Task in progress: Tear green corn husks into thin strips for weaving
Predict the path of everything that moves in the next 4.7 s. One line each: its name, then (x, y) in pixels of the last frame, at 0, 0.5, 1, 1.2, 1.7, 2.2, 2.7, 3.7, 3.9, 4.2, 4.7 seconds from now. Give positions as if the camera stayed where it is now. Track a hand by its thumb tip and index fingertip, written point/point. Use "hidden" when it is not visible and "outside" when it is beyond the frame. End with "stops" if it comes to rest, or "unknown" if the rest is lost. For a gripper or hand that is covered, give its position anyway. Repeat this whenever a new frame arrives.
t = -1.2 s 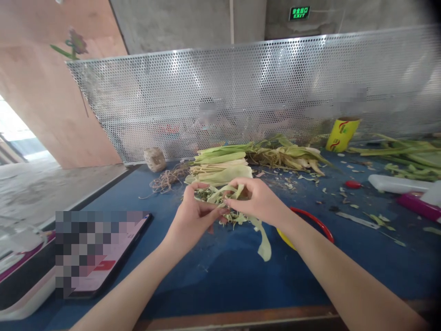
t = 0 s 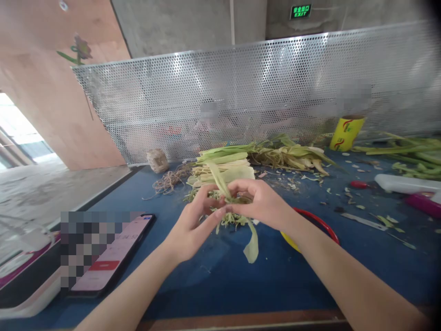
pale green corn husk strips, partly woven: (228, 199) (216, 197) (223, 196) (223, 192) (217, 202) (212, 196) (219, 197) (221, 199) (223, 208) (227, 206) (215, 203)
left hand: (223, 208)/(225, 192) (215, 194)/(223, 207) (224, 201)/(223, 208) (217, 195)/(219, 195) (232, 211)/(233, 224) (235, 212)/(238, 225) (220, 197)/(219, 205) (219, 198)/(220, 208) (224, 204)/(217, 211) (225, 205)/(218, 216) (213, 194)/(218, 216)
right hand: (226, 208)/(223, 203) (228, 209)/(221, 193) (238, 194)/(235, 199) (244, 189)/(240, 193) (220, 205)/(219, 201) (206, 195)/(214, 197) (223, 207)/(224, 203) (226, 199)/(224, 205) (226, 202)/(228, 210) (234, 198)/(237, 206) (212, 202)/(211, 203)

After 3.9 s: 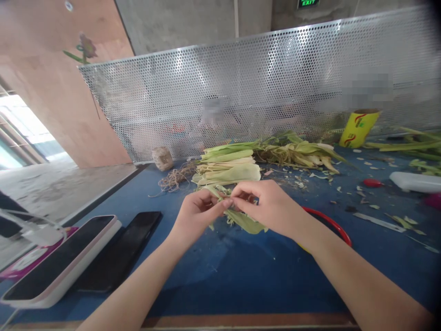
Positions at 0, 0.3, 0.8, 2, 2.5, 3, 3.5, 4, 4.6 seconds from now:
pale green corn husk strips, partly woven: (230, 206) (234, 204) (222, 201) (227, 204) (231, 200) (228, 202) (230, 199) (230, 204) (227, 204)
left hand: (231, 202)/(224, 209) (233, 202)/(225, 214) (220, 192)/(225, 214) (225, 200)/(227, 196) (231, 210)/(231, 190) (233, 207)/(232, 213) (228, 198)/(224, 207) (231, 202)/(225, 210) (228, 200)/(228, 197)
right hand: (234, 200)/(235, 208) (242, 195)/(245, 204) (220, 200)/(218, 201) (224, 203)/(229, 221) (232, 200)/(235, 199) (231, 213)/(229, 192) (233, 211)/(232, 185) (232, 212)/(228, 189) (231, 208)/(228, 189)

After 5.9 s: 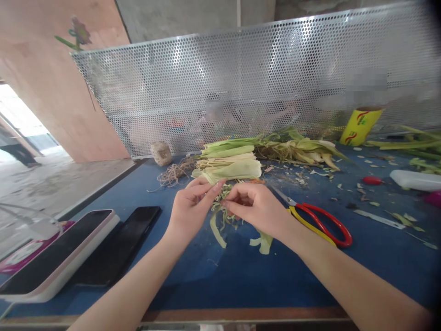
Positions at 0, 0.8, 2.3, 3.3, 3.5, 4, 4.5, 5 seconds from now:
pale green corn husk strips, partly woven: (222, 198) (230, 194) (235, 199) (235, 193) (229, 195) (236, 202) (235, 206) (231, 195)
left hand: (223, 188)/(228, 189) (234, 200)/(232, 195) (236, 196)/(234, 207) (240, 204)/(242, 189) (238, 197)/(240, 196) (244, 204)/(238, 214) (237, 202)/(242, 205) (232, 197)/(233, 197)
right hand: (225, 207)/(230, 211) (238, 195)/(231, 193) (242, 195)/(244, 201) (236, 186)/(236, 202) (232, 192)/(229, 193) (229, 197)/(229, 199) (229, 195)/(226, 192) (234, 198)/(237, 202)

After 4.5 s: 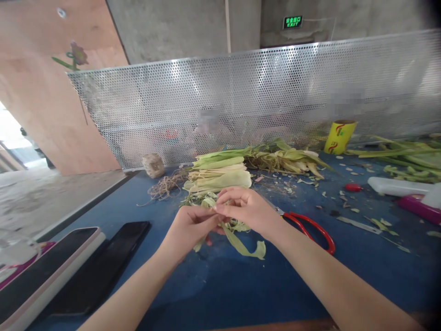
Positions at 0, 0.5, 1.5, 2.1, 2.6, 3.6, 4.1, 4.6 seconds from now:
pale green corn husk strips, partly woven: (222, 220) (219, 209) (219, 211) (211, 200) (210, 203) (217, 201) (216, 212) (218, 225)
left hand: (224, 216)/(230, 218) (220, 211)/(221, 210) (220, 207)/(220, 215) (213, 202)/(217, 204) (210, 200)/(211, 201) (211, 204)/(206, 203) (215, 212)/(209, 210) (220, 219)/(215, 216)
right hand: (215, 209)/(214, 206) (222, 211)/(225, 216) (222, 208)/(224, 212) (228, 202)/(218, 198) (222, 217)/(218, 226) (221, 209)/(228, 196) (224, 210)/(221, 213) (222, 224)/(220, 227)

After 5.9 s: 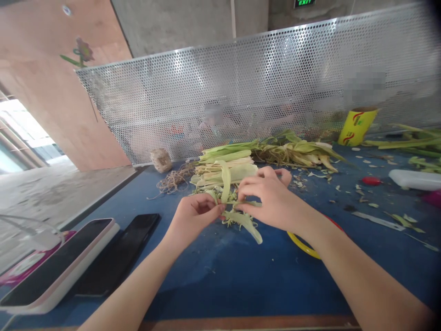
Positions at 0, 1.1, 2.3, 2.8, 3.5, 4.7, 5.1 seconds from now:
left hand: (228, 208)/(221, 216) (226, 201)/(230, 212) (233, 210)/(237, 213) (229, 205)/(237, 202) (231, 215)/(232, 203) (232, 214)/(234, 201) (225, 213)/(231, 209)
right hand: (235, 205)/(245, 208) (228, 206)/(228, 197) (241, 190)/(227, 193) (232, 206)/(233, 212) (234, 204)/(232, 210) (237, 204)/(240, 210) (238, 205)/(241, 210)

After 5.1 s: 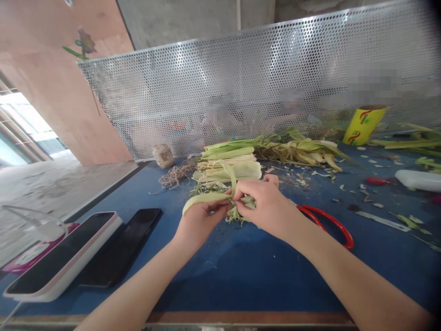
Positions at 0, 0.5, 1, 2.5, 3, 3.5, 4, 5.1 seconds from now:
pale green corn husk strips, partly woven: (231, 197) (230, 198) (231, 198) (233, 194) (235, 194) (237, 186) (266, 166) (225, 189)
left hand: (227, 209)/(233, 205) (230, 209)/(231, 208) (232, 209)/(231, 215) (232, 205)/(234, 200) (236, 203)/(218, 192) (237, 203)/(236, 213) (232, 200)/(212, 195) (229, 197)/(217, 199)
right hand: (241, 202)/(244, 206) (236, 200)/(233, 201) (238, 198)/(238, 201) (231, 205)/(234, 188) (229, 207)/(222, 196) (233, 193)/(234, 189) (271, 154)/(273, 153) (233, 204)/(232, 188)

